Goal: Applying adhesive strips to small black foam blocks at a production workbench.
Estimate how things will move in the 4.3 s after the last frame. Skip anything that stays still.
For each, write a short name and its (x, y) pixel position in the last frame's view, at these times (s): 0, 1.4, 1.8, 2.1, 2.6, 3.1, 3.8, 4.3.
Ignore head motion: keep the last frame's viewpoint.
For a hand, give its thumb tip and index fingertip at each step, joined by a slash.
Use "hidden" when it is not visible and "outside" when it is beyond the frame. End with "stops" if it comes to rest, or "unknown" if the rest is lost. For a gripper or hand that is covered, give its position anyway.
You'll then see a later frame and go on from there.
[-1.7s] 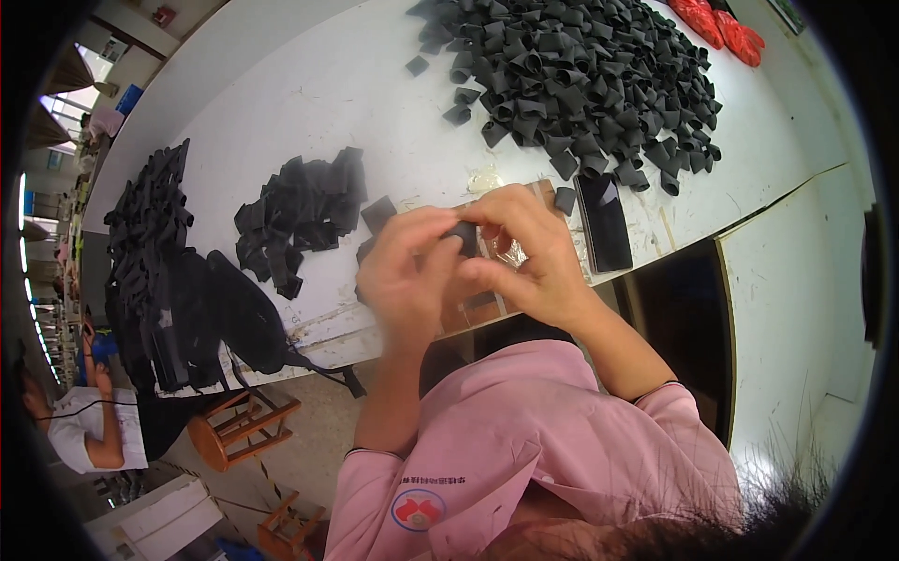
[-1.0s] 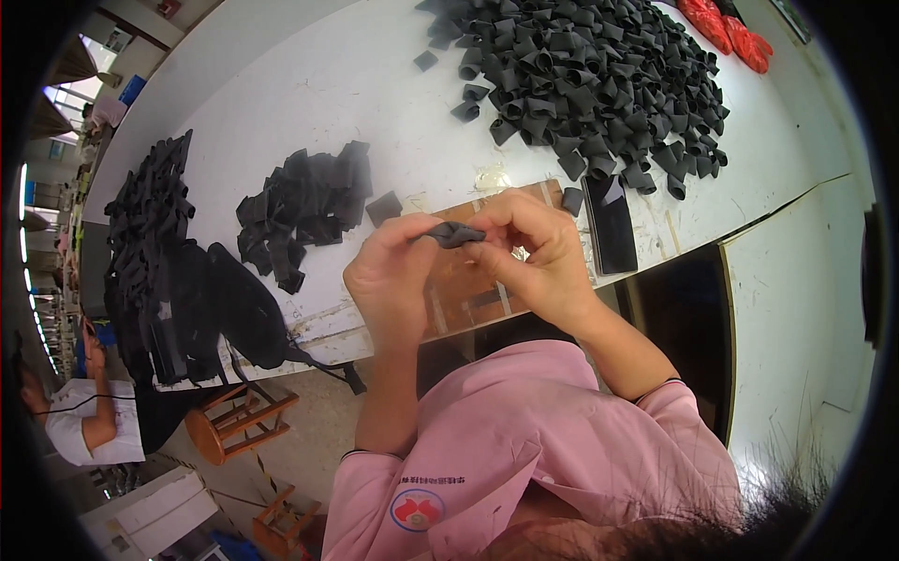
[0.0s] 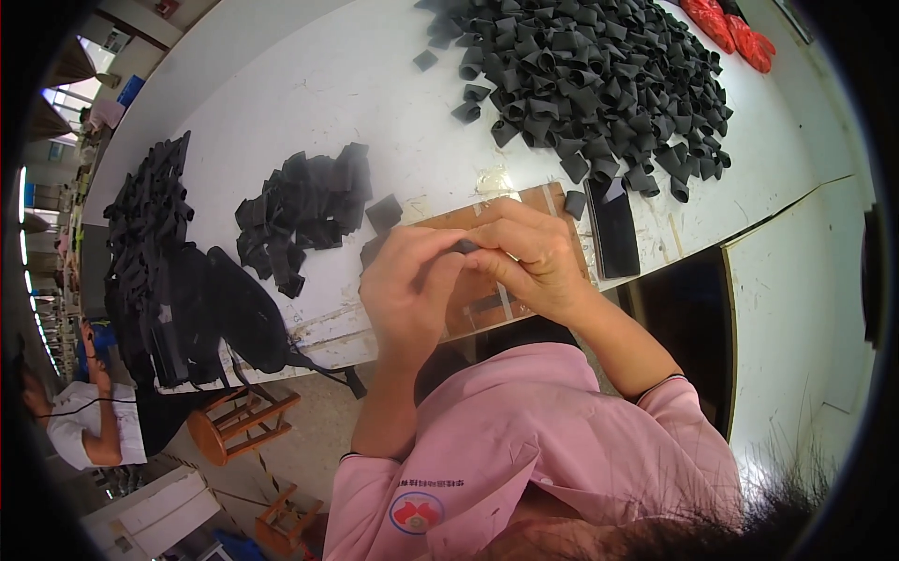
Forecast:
black fabric loop: hidden (437, 234) (469, 299) (473, 303) (469, 272) (486, 288) (474, 251) (441, 253)
left hand: (450, 253)/(446, 233) (417, 239)/(418, 230) (439, 297)/(437, 286) (454, 294)/(460, 300) (454, 284)/(451, 276) (457, 284)/(457, 271) (454, 248)/(437, 216) (403, 253)/(408, 247)
right hand: (465, 262)/(468, 244) (485, 309)/(493, 292) (487, 308)/(482, 289) (499, 307)/(487, 285) (489, 290)/(484, 280) (494, 261)/(496, 287) (471, 221)/(475, 237) (466, 263)/(471, 243)

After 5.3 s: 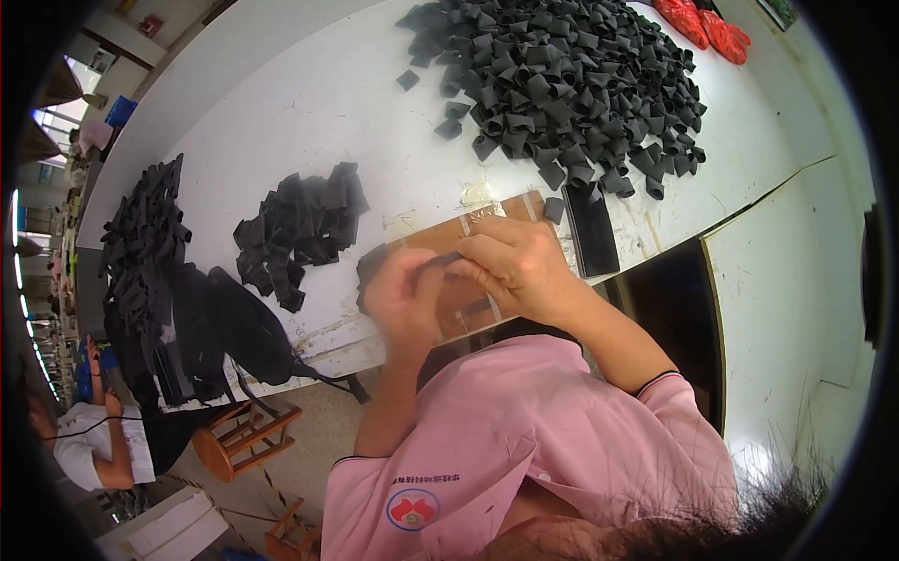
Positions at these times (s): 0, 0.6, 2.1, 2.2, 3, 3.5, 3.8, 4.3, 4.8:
black fabric loop: hidden hidden (486, 292) (493, 297) (423, 285) (433, 286) (429, 291) (418, 295) (455, 303)
left hand: (439, 265)/(437, 261) (459, 265)/(445, 259) (475, 303)/(471, 309) (476, 308)/(470, 312) (399, 278)/(400, 281) (411, 288)/(410, 279) (418, 302)/(416, 295) (429, 303)/(427, 304) (433, 300)/(432, 289)
right hand: (463, 266)/(462, 246) (473, 255)/(469, 242) (504, 304)/(496, 294) (513, 291)/(506, 282) (453, 319)/(455, 300) (456, 295)/(449, 281) (450, 292)/(446, 288) (426, 305)/(427, 295) (471, 300)/(466, 300)

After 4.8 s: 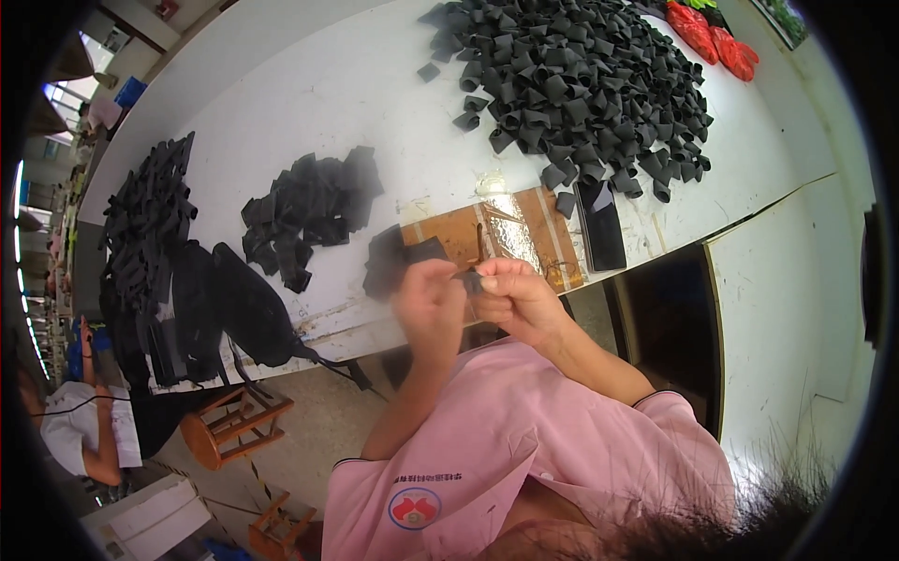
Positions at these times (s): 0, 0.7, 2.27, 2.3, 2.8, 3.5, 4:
black fabric loop: (472, 282) (476, 241) (458, 235) (459, 236) hidden hidden hidden
left hand: (448, 280)/(448, 267) (448, 234)/(438, 207) (445, 246)/(442, 255) (448, 247)/(441, 258) (439, 269)/(430, 258) stops
right hand: (489, 278)/(484, 279) (481, 220)/(482, 232) (487, 242)/(488, 231) (486, 242)/(488, 231) (543, 171)/(531, 182) (479, 304)/(483, 305) (478, 313)/(484, 310)

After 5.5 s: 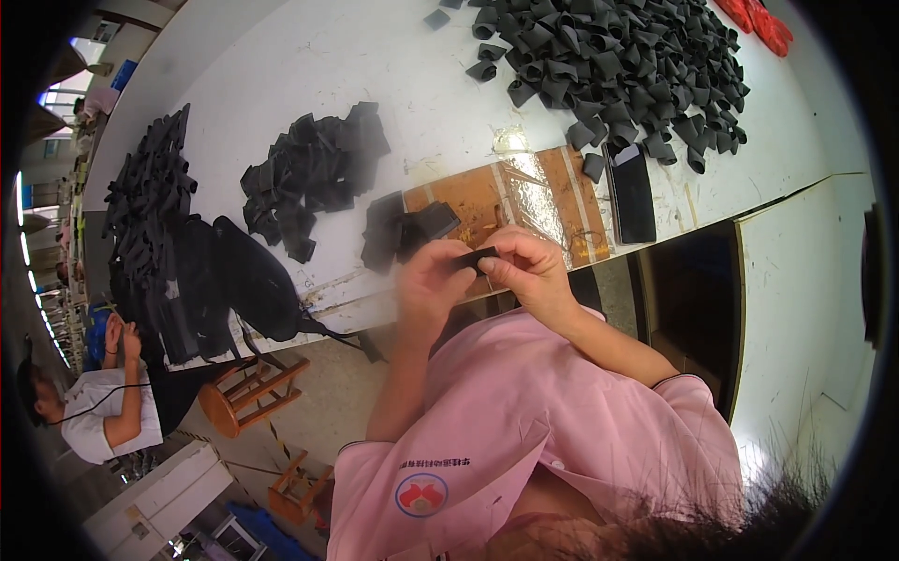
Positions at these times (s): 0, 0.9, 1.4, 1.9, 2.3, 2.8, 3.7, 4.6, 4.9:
black fabric loop: (475, 259) (488, 258) (491, 265) (476, 281) (446, 268) (353, 299) stops
black fabric loop: (437, 220) (437, 220) (437, 220) (437, 220) (437, 220) (437, 220) (545, 284) (492, 250) (496, 251)
left hand: (466, 269)/(463, 253) (482, 271)/(479, 261) (483, 278)/(486, 264) (464, 270)/(462, 260) (439, 273)/(428, 266) (348, 293)/(334, 288) (521, 283)/(525, 268) (500, 272)/(495, 272) (493, 263)/(490, 258)
right hand: (485, 267)/(483, 258) (502, 264)/(503, 256) (501, 268)/(506, 261) (503, 274)/(502, 273) (517, 306)/(515, 307) (625, 402)/(611, 390) (519, 290)/(529, 254) (507, 274)/(510, 261) (507, 259)/(509, 249)

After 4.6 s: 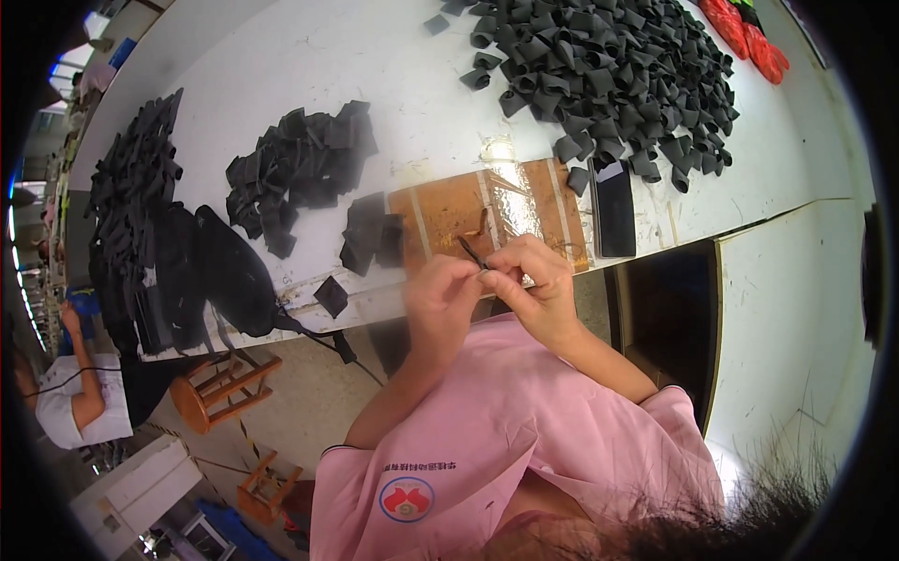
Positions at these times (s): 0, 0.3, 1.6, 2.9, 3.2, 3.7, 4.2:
black fabric loop: (473, 255) (478, 257) (484, 219) hidden hidden hidden hidden
black fabric loop: hidden hidden hidden (378, 205) (380, 203) (494, 290) (497, 293)
left hand: (482, 277)/(477, 276) (475, 268)/(473, 262) (470, 214)/(481, 202) (364, 198)/(354, 196) (364, 202)/(361, 206) (445, 260)/(460, 261) (477, 286)/(479, 284)
right hand: (489, 279)/(493, 266) (490, 264)/(493, 254) (489, 244)/(501, 197) (496, 253)/(489, 264) (461, 281)/(464, 271) (491, 285)/(478, 251) (489, 297)/(475, 258)

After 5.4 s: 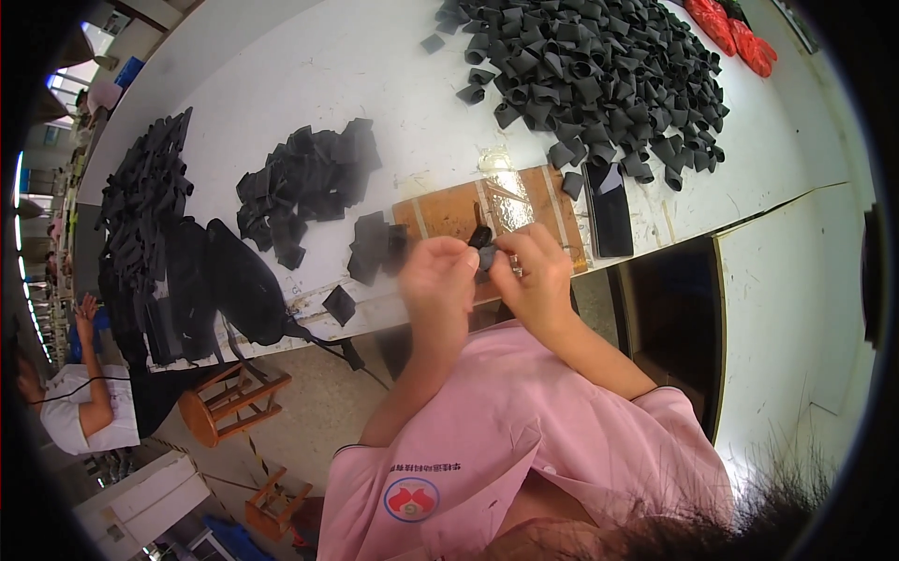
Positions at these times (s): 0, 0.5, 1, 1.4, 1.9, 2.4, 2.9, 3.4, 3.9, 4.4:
black fabric loop: (482, 248) (475, 246) (474, 217) (446, 214) (468, 215) hidden hidden hidden hidden hidden
left hand: (462, 256)/(458, 247) (447, 238)/(452, 222) (457, 210)/(449, 176) (406, 213)/(412, 205) (470, 223)/(472, 223) (395, 228)/(380, 233) (393, 233)/(382, 245) (389, 230)/(387, 234) (440, 261)/(441, 261) (456, 263)/(445, 254)
right hand: (497, 254)/(502, 242) (489, 214)/(493, 247) (492, 195)/(494, 189) (483, 227)/(486, 203) (503, 230)/(497, 211) (505, 222)/(500, 237) (466, 289)/(470, 291) (464, 298)/(469, 298) (460, 263)/(459, 255) (475, 263)/(471, 251)

